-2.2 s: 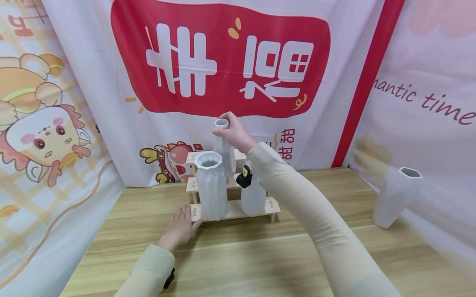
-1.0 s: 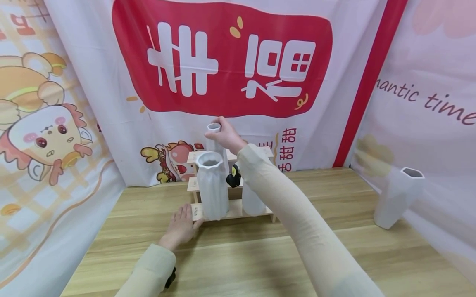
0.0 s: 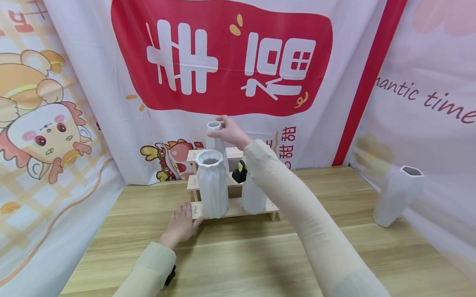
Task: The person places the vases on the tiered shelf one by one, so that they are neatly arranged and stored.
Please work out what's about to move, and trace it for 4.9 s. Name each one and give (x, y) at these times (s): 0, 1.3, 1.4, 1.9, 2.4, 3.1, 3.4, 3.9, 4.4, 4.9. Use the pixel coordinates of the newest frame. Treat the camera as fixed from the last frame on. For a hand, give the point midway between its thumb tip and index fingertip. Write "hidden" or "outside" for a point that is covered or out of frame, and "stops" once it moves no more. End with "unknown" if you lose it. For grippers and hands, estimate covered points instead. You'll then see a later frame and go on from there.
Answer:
right hand: (209, 126) (231, 116) (233, 116) (253, 117) (269, 122) (295, 128) (307, 132) (325, 134) (343, 137) (364, 144)

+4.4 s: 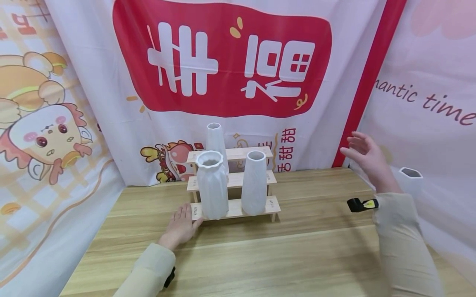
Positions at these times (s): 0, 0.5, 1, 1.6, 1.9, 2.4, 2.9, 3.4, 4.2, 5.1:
white faceted vase with angular mouth: (408, 182) (408, 182) (408, 182) (408, 182) (408, 182) (408, 182) (399, 198) (396, 197) (397, 196) (383, 171)
right hand: (343, 139) (363, 145) (382, 150) (407, 157) (410, 163) (408, 173) (400, 179) (399, 182) (396, 178) (378, 156)

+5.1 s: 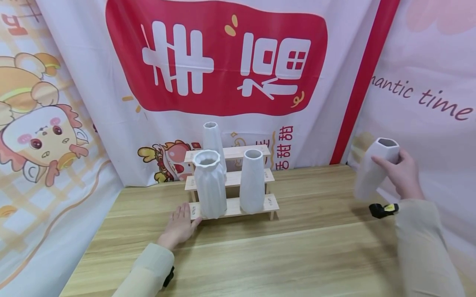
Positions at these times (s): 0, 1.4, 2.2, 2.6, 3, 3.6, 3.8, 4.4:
white faceted vase with angular mouth: (375, 169) (309, 138) (273, 140) (264, 140) (255, 140) (246, 144) stops
right hand: (374, 153) (307, 119) (270, 122) (260, 123) (252, 126) (243, 130) stops

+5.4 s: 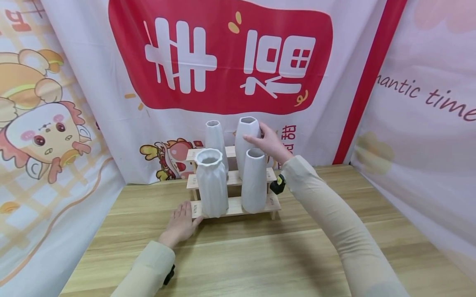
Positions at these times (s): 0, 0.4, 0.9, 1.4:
right hand: (243, 129) (249, 127) (260, 126) unknown

